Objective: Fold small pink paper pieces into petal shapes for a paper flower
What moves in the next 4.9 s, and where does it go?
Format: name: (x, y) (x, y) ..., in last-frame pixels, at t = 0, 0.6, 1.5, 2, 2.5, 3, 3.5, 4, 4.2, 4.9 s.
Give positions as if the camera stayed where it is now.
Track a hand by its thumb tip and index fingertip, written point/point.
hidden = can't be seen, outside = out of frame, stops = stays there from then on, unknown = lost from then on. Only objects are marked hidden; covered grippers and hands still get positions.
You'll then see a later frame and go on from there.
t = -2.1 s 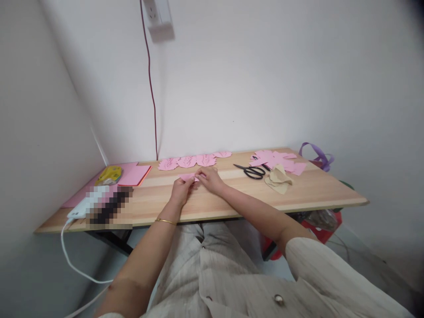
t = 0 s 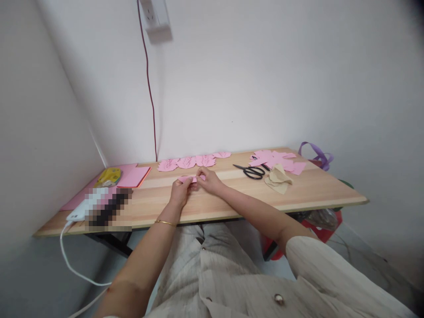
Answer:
small folded pink paper: (189, 179) (189, 179) (192, 176) (191, 177) (191, 177) (190, 180) (191, 181) (197, 188) stops
left hand: (194, 178)/(194, 179) (196, 180)/(194, 179) (188, 173)/(195, 178) (198, 181)/(196, 185) (202, 186)/(198, 189) (195, 179)/(192, 179) (192, 178)/(191, 180) (193, 189)/(198, 187) (195, 190)/(201, 190) (203, 204)/(202, 193)
right hand: (198, 178)/(198, 177) (198, 179)/(199, 181) (198, 176)/(199, 178) (196, 177)/(198, 179) (196, 176)/(198, 178) (197, 180)/(198, 182) (196, 180)/(197, 182) (199, 184)/(199, 186) (199, 184)/(199, 185) (201, 189)/(200, 191)

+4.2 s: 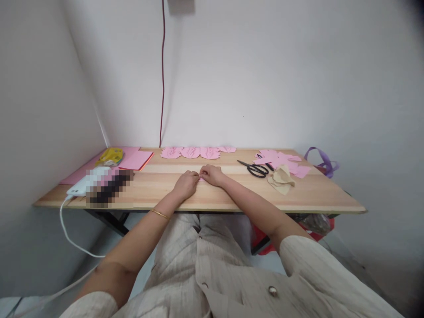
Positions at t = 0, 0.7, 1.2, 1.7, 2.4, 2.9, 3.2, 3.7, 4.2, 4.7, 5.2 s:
left hand: (197, 180)/(203, 181) (205, 195)/(204, 184) (204, 194)/(202, 184) (204, 197)/(203, 182) (204, 199)/(203, 179) (194, 196)/(192, 180) (208, 193)/(206, 175) (202, 198)/(200, 180) (202, 198)/(201, 179) (197, 198)/(197, 180) (198, 197)/(197, 181)
right hand: (202, 175)/(201, 176) (204, 180)/(202, 182) (215, 177)/(213, 179) (202, 185)/(201, 177) (197, 189)/(200, 177) (200, 192)/(203, 177) (204, 192)/(203, 176) (204, 191)/(206, 176) (195, 190)/(198, 180) (203, 187)/(207, 178) (200, 190)/(205, 176)

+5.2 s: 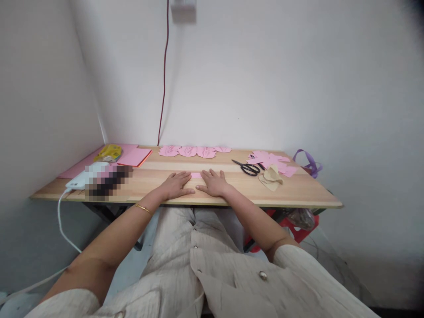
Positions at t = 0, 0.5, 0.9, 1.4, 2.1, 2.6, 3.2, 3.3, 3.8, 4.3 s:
small folded pink paper: (195, 175) (201, 173) (197, 175) (194, 174) (205, 173) (198, 174) (199, 175) (199, 175) (195, 174) (197, 160)
left hand: (194, 192)/(193, 177) (202, 187)/(201, 172) (196, 190)/(195, 177) (196, 192)/(195, 176) (208, 189)/(206, 174) (194, 192)/(193, 175) (194, 189)/(193, 176) (194, 184)/(193, 177) (188, 180)/(186, 175) (198, 162)/(194, 163)
right hand: (197, 185)/(201, 173) (198, 187)/(201, 173) (197, 186)/(200, 173) (192, 186)/(195, 175) (203, 187)/(204, 175) (200, 184)/(203, 175) (204, 184)/(207, 175) (206, 181)/(209, 178) (199, 179)/(199, 171) (200, 163)/(201, 164)

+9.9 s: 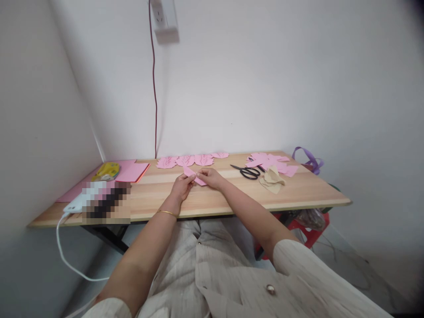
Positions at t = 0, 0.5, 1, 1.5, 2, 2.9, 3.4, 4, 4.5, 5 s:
left hand: (197, 176)/(194, 176) (195, 175)/(191, 178) (196, 176)/(193, 177) (198, 178)/(196, 178) (194, 174)/(192, 177) (202, 181)/(198, 184) (205, 183)/(201, 185) (196, 176)/(194, 176) stops

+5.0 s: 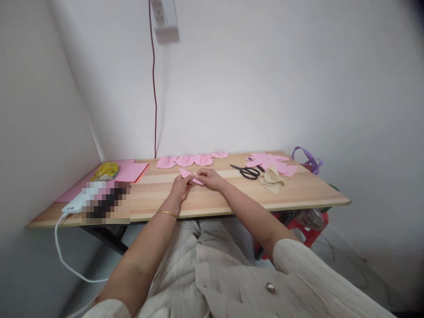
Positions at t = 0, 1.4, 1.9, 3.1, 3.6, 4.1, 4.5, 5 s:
right hand: (196, 177)/(198, 179) (197, 176)/(199, 178) (198, 175)/(201, 176) stops

